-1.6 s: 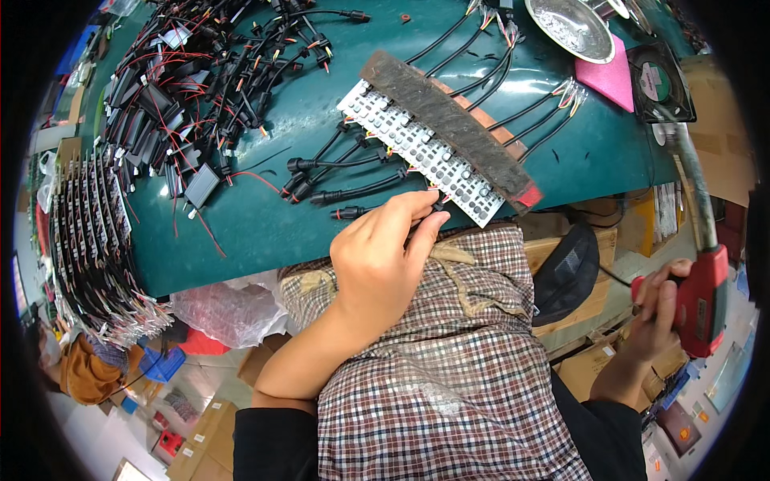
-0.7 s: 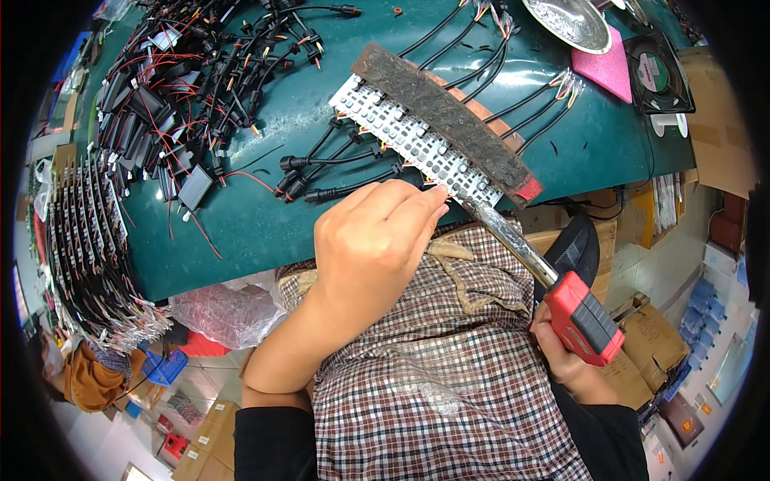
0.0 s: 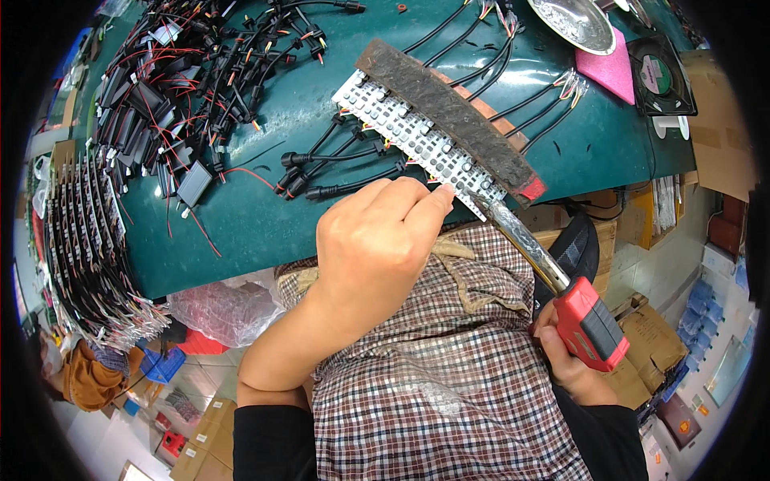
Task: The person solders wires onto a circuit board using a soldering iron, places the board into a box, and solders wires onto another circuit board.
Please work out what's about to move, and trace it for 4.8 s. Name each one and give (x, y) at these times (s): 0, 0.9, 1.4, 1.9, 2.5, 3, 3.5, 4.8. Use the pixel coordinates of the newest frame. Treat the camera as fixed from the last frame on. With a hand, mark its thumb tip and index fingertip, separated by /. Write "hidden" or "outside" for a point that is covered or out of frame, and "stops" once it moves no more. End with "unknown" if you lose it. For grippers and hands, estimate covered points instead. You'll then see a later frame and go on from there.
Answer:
red soldering gun: (573, 297) (579, 293) (574, 293) (570, 293) (567, 291) (573, 295) (592, 288) (576, 220)
short black connector cable: hidden hidden hidden hidden hidden hidden (430, 191) (403, 224)

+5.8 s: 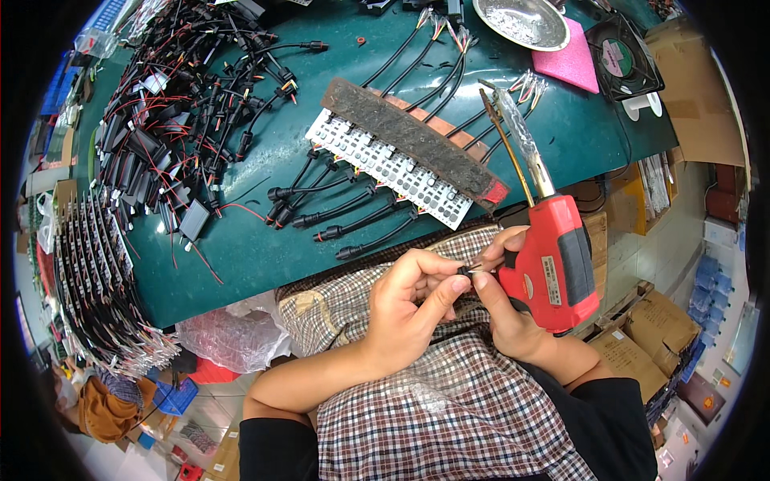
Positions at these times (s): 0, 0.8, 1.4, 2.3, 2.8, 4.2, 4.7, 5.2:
red soldering gun: (552, 220) (545, 228) (561, 295) (552, 288) (564, 291) (557, 293) (566, 297) (571, 295)
short black connector cable: (461, 272) (455, 262) (431, 228) hidden hidden (435, 230) stops
left hand: (460, 282)/(453, 267) (449, 270)/(444, 260) (427, 238)/(427, 226) unknown
right hand: (477, 281)/(502, 242) (479, 273)/(500, 238) (529, 337)/(531, 319) (525, 331)/(527, 316) (529, 334)/(530, 320) (527, 334)/(530, 320) (531, 335)/(531, 323) (535, 331)/(533, 324)

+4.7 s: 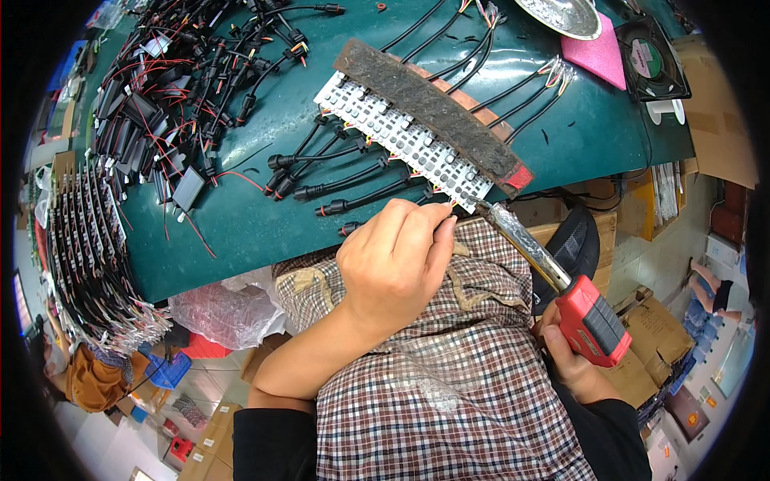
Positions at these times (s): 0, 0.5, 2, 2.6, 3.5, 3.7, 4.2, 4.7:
short black connector cable: (448, 213) (444, 211) (381, 141) (372, 145) (362, 139) (362, 140) (352, 131) (447, 212)
left hand: (441, 217)/(441, 209) (439, 220)/(440, 202) (428, 216)/(445, 199) (428, 225)/(447, 205) (429, 224)/(446, 207) (430, 222)/(446, 205) (426, 216)/(447, 201) (428, 216)/(446, 202)

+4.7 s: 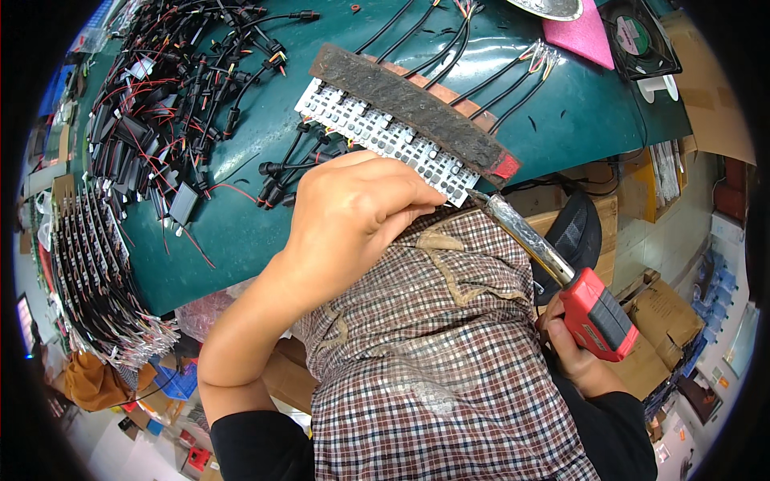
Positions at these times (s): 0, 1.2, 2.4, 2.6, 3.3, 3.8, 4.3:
red soldering gun: (580, 290) (564, 290) (617, 256) (616, 252) (616, 226) (602, 224) (596, 217)
short black connector cable: (436, 207) (438, 205) (439, 205) (440, 203) (354, 269) stops
left hand: (416, 212)/(433, 197) (426, 234)/(444, 205) (426, 236)/(444, 206) (432, 232)/(437, 211) (277, 219)/(274, 195) (255, 194)/(237, 184) (231, 192)/(221, 200)
right hand: (539, 328)/(540, 311) (532, 331)/(538, 315) (572, 298)/(579, 264) (565, 295)/(572, 262) (569, 269)/(575, 239) (556, 277)/(551, 234) (546, 279)/(544, 230)

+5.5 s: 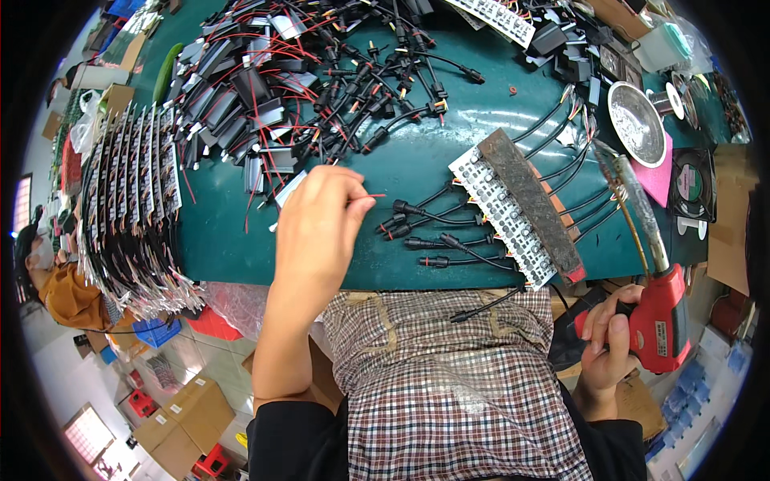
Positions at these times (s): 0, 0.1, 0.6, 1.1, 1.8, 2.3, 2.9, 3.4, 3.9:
red soldering gun: (663, 289) (650, 289) (585, 301) (566, 305) (563, 303) (574, 306) (564, 304) stops
gray module with red and black wires: (290, 190) (295, 194) (329, 214) (326, 220) (323, 223) (320, 225) (316, 229) (315, 230) hidden
left hand: (373, 205)/(361, 200) (376, 202)/(365, 201) (438, 191)/(428, 192) (436, 193)/(426, 196) (439, 200)/(425, 205) (436, 201)/(425, 200) (430, 203)/(420, 204) (430, 205)/(420, 206) unknown
right hand: (616, 316)/(625, 286) (604, 326)/(612, 292) (538, 343)/(537, 330) (525, 354)/(525, 332) (519, 353)/(523, 330) (526, 353)/(526, 326) (517, 352)/(519, 328) stops

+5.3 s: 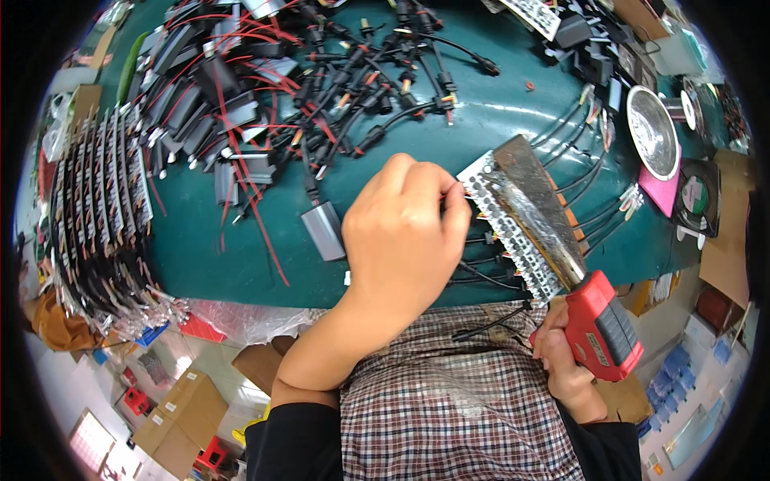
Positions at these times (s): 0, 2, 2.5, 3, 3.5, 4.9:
red soldering gun: (588, 293) (589, 306) (576, 308) (574, 306) (569, 305) (580, 307)
gray module with red and black wires: (324, 231) (341, 221) stops
gray module with red and black wires: (254, 168) (325, 245) (327, 244) (328, 245) hidden (328, 243)
left hand: (450, 187)/(444, 192) (461, 202)/(451, 204) (465, 213)/(456, 213) (464, 210)/(456, 206) unknown
right hand: (542, 333)/(549, 322) (546, 342)/(550, 329) (534, 351)/(538, 330) (532, 347)/(536, 324) (530, 350)/(534, 326) (539, 348)/(543, 326)

